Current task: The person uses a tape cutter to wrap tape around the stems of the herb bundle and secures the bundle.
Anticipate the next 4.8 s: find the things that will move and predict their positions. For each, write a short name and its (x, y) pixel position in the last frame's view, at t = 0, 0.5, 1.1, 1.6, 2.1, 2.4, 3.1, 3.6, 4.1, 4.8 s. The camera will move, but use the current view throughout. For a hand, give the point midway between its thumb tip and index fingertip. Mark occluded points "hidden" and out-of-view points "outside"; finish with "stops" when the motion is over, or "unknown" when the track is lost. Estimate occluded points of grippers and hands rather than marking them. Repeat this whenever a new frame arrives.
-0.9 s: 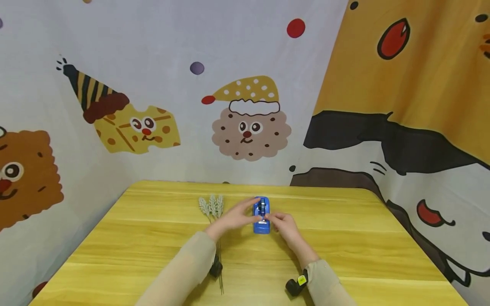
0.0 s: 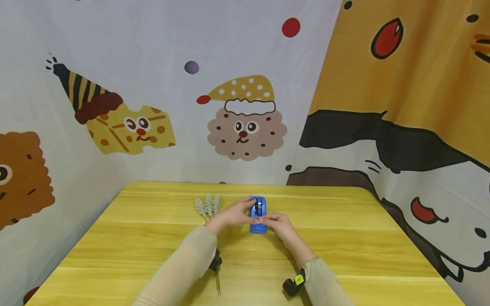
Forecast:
clear tape strip: hidden hidden hidden hidden hidden (260, 220) (259, 222) (260, 227) (260, 231) (260, 238)
right hand: (261, 220) (261, 221) (260, 220) (259, 219) (260, 222) (261, 224) (261, 230) (261, 238) (261, 245) (262, 256)

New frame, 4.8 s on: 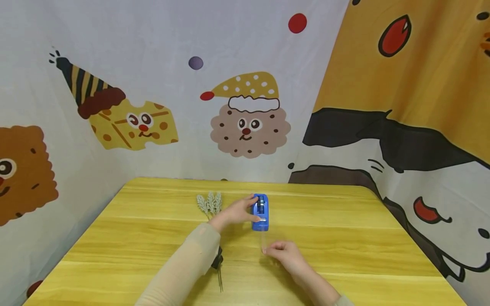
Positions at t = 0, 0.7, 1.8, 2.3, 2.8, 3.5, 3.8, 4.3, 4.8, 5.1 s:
pale green herb bundle: (211, 215) (211, 215) (211, 215) (211, 215) (223, 235) (222, 234) (221, 234) (225, 234) (224, 234) (218, 223)
right hand: (265, 253) (266, 264) (264, 269) stops

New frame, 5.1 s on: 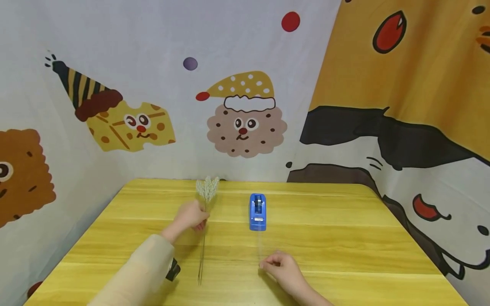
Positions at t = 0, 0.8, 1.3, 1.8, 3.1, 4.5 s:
pale green herb bundle: (205, 220) (196, 212) (186, 228) (186, 249) (261, 252) (258, 250)
left hand: (207, 221) (204, 218) (192, 236) (192, 258) (257, 256) (259, 256)
right hand: (261, 268) (261, 268) (264, 263) (264, 252) (261, 257) (261, 260)

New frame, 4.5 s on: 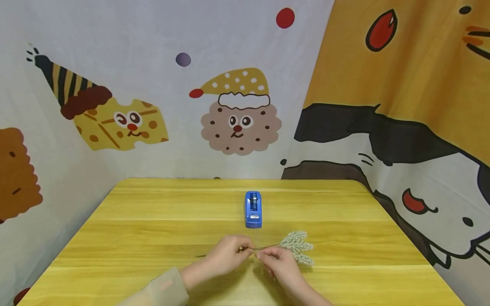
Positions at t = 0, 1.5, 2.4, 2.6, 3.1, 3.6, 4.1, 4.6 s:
right hand: (258, 257) (260, 248) (261, 246) (260, 248) (257, 248) (258, 253) (274, 239) (270, 249)

